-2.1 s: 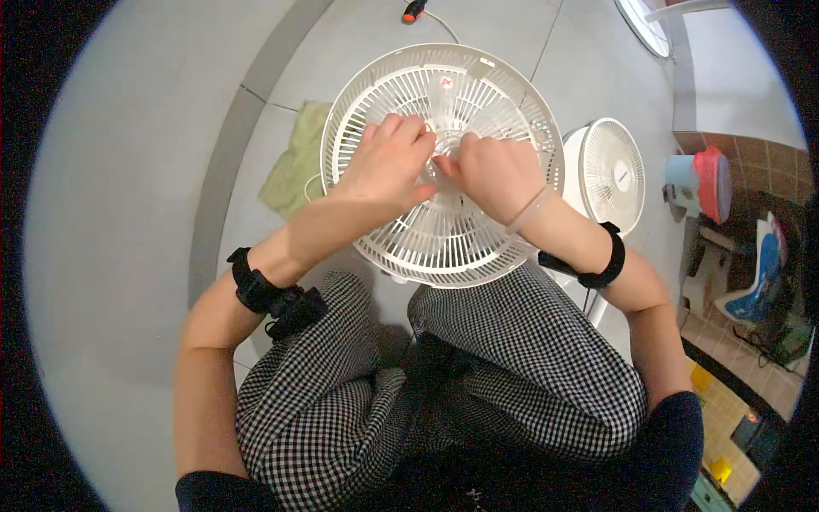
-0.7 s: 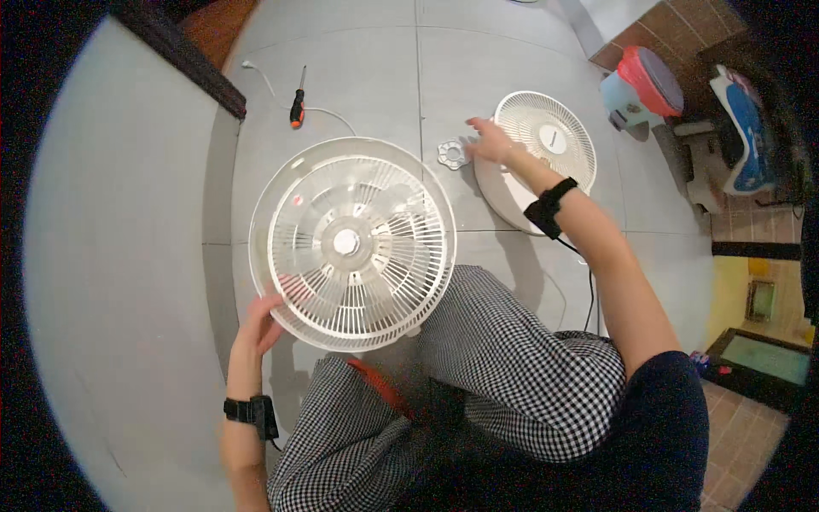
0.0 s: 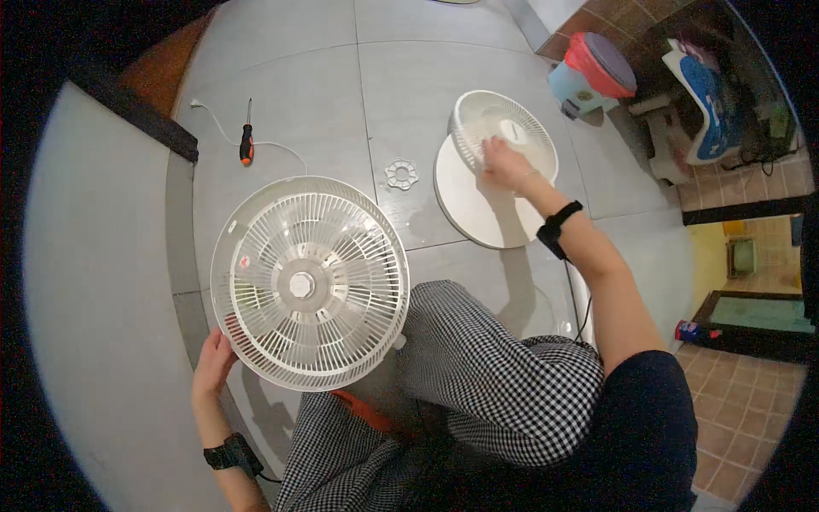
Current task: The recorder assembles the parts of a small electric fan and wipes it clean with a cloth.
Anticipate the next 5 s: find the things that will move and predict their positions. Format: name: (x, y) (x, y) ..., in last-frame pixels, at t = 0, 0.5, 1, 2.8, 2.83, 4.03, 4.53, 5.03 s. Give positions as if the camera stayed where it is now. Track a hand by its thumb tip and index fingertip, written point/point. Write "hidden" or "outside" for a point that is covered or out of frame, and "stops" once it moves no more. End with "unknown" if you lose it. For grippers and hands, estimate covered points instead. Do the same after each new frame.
white fan head with rear grille, motor and clear blades: (308, 284) (291, 308) stops
white front fan grille with logo: (505, 136) (475, 36) (276, 281) (306, 148) (307, 148) (325, 117) (333, 129) (342, 121)
left hand: (225, 332)/(237, 317) (160, 309)/(181, 295) (182, 314)/(191, 290) (186, 273)/(207, 269) (187, 273)/(207, 269) (176, 322)/(150, 322) (204, 309)/(167, 294) (183, 312)/(155, 300)
right hand: (486, 167)/(489, 140) (533, 109)/(535, 75) (383, 285)/(355, 274) (505, 118)/(487, 64) (505, 119)/(487, 65) (525, 88)/(484, 64) (545, 106)/(503, 72) (562, 98)/(521, 70)

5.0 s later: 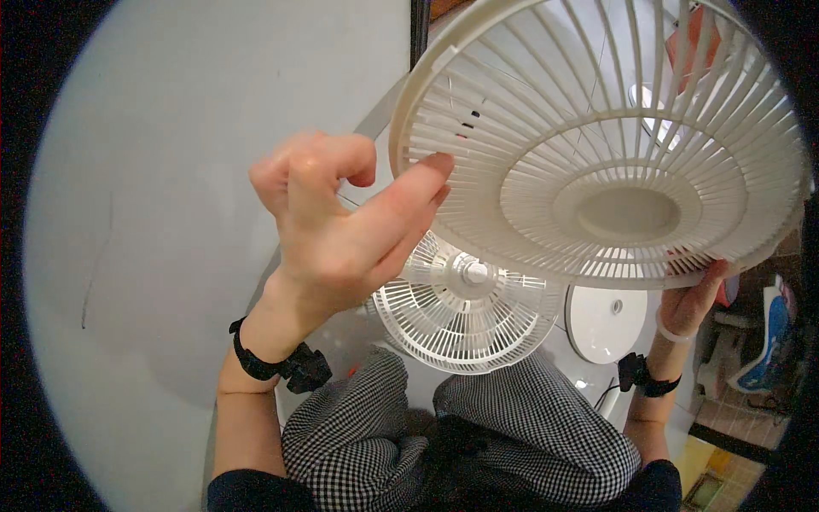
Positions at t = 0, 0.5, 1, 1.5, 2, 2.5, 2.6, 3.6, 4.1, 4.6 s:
white front fan grille with logo: (618, 189) (613, 183) (602, 180) (548, 139) (437, 98) (607, 224) (616, 238) (510, 301) (507, 301) (501, 297)
left hand: (414, 201)/(434, 165) (450, 203)/(469, 166) (446, 205)/(459, 168) (409, 217)/(397, 159) (353, 179)/(347, 148) (500, 277)/(541, 283) (505, 293)/(541, 301) (478, 209)/(470, 201) (473, 204)/(466, 200) (465, 199)/(462, 200)
right hand: (722, 272)/(710, 237) (715, 269)/(709, 230) (704, 239)/(688, 213) (677, 175)/(636, 163) (571, 214)/(562, 210) (633, 183)/(595, 142) (633, 173)/(593, 133) (566, 214)/(560, 221) (566, 216)/(564, 217) (622, 285)/(619, 276)

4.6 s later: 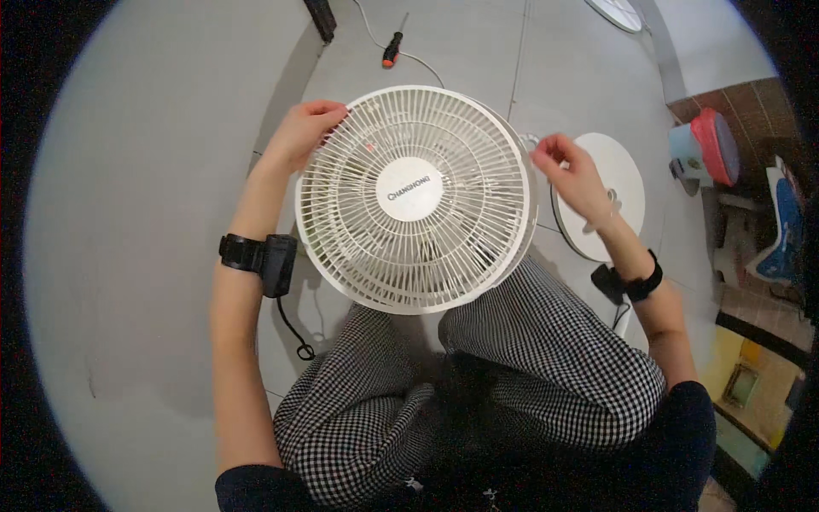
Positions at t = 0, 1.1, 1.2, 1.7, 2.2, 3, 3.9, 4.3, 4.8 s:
white fan head with rear grille, motor and clear blades: (429, 205) (430, 220) (429, 217) (422, 196) (459, 199) (440, 197) stops
white front fan grille with logo: (409, 192) (424, 182) (421, 180) (357, 144) (376, 146) (421, 165) (467, 159) (475, 160) (474, 153)
left hand: (344, 110)/(348, 113) (359, 107)/(362, 124) (359, 105)/(360, 125) (309, 133)/(321, 147) (311, 154)/(330, 161) (304, 172)/(312, 172) (307, 180)/(317, 158) (306, 197)/(306, 159) (325, 191)/(333, 165)
right hand: (536, 152)/(536, 145) (530, 187)/(527, 189) (524, 189)/(520, 182) (443, 84)/(437, 119) (462, 78)/(462, 98) (535, 168)/(532, 167) (573, 162)/(554, 154) (588, 160)/(567, 148) (606, 145)/(586, 131)

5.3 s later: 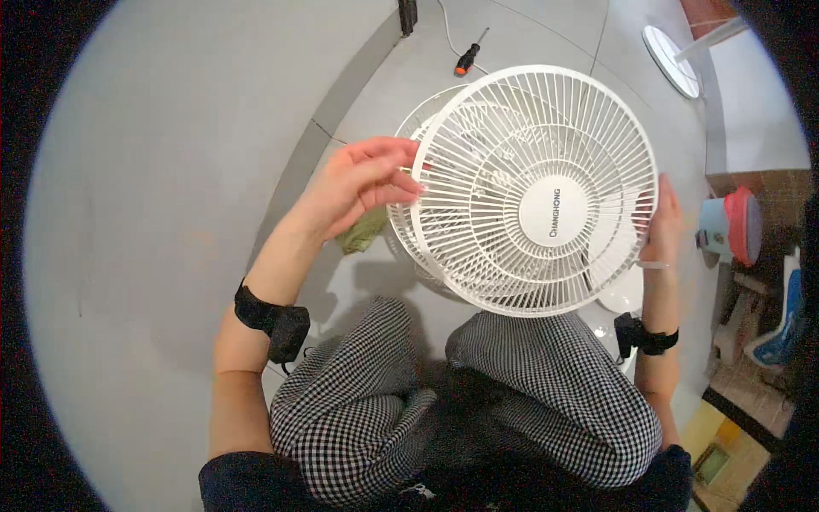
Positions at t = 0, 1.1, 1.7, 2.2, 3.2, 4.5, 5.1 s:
white fan head with rear grille, motor and clear blades: (480, 192) (480, 192) (480, 192) (480, 192) (480, 192) (480, 192) (496, 218)
white front fan grille with logo: (548, 205) (531, 201) (483, 89) (512, 167) (500, 198) (509, 185) (505, 188)
left hand: (400, 149)/(418, 146) (443, 53)/(462, 61) (375, 168)/(382, 138) (363, 151)/(388, 136) (388, 177)/(402, 161) (395, 170)/(376, 160) (419, 167)/(416, 149)
right hand: (664, 176)/(644, 176) (632, 87)/(602, 84) (599, 150)/(585, 124) (614, 175)/(600, 160) (601, 219)/(594, 200) (610, 209)/(600, 208) (603, 209)/(581, 214)

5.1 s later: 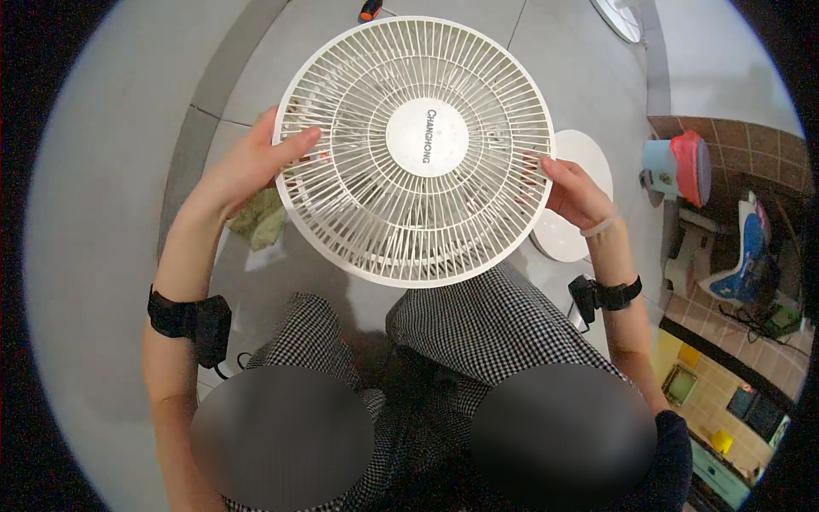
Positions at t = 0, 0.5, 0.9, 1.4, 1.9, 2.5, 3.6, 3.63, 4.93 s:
white fan head with rear grille, motor and clear blades: (416, 177) (406, 166) (411, 174) (403, 163) (399, 166) (401, 161) (394, 168) (393, 168) (402, 179)
white front fan grille with logo: (424, 141) (422, 137) (439, 143) (415, 134) (412, 134) (414, 135) (411, 141) (411, 141) (458, 157)
left hand: (314, 130)/(313, 110) (284, 110)/(298, 118) (291, 117)/(303, 131) (272, 109)/(289, 120) (268, 125)/(276, 137) (266, 154)/(267, 155) (267, 167)/(271, 166) (268, 165)/(275, 165) (316, 210)/(306, 205)
right hand: (545, 155)/(518, 162) (541, 156)/(520, 157) (546, 152)/(523, 153) (527, 162)/(521, 139) (525, 154)/(542, 113) (526, 151)/(539, 107) (527, 147)/(536, 104) (527, 148)/(535, 105) (554, 147)/(534, 150)

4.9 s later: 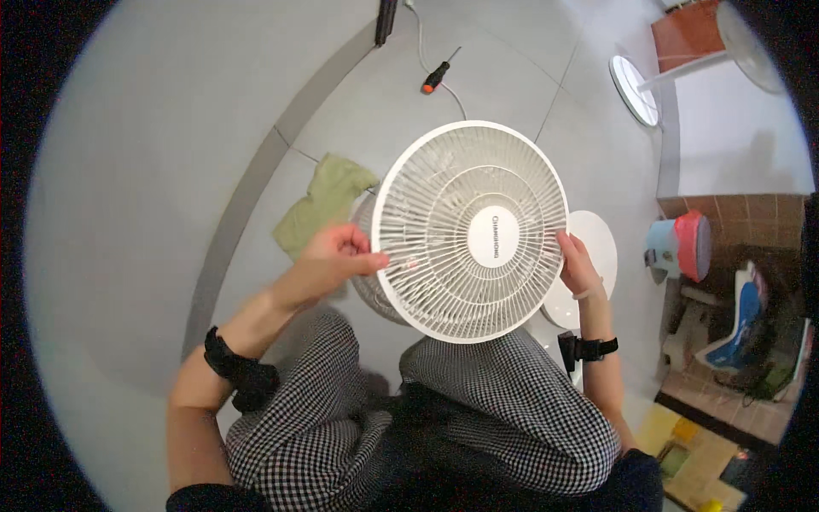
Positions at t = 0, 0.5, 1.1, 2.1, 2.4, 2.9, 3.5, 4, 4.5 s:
white fan head with rear grille, motor and clear blades: (442, 246) (462, 217) (451, 287) (458, 305) stops
white front fan grille with logo: (486, 236) (433, 290) (450, 334) (450, 348) (449, 354) (450, 347) (452, 348) (450, 350) (462, 351)
left hand: (383, 262)/(373, 256) (385, 194)/(383, 113) (443, 352)/(457, 265) (455, 365)/(469, 281) (453, 369)/(473, 278) (452, 361)/(471, 283) (451, 362)/(472, 283) (449, 365)/(473, 285) (459, 370)/(473, 282)
right hand: (559, 231)/(544, 231) (508, 258)/(509, 212) (460, 340)/(468, 266) (483, 363)/(479, 348) (481, 370)/(474, 354) (477, 361)/(477, 350) (483, 364)/(490, 342) (476, 362)/(479, 346) (479, 362)/(485, 346)

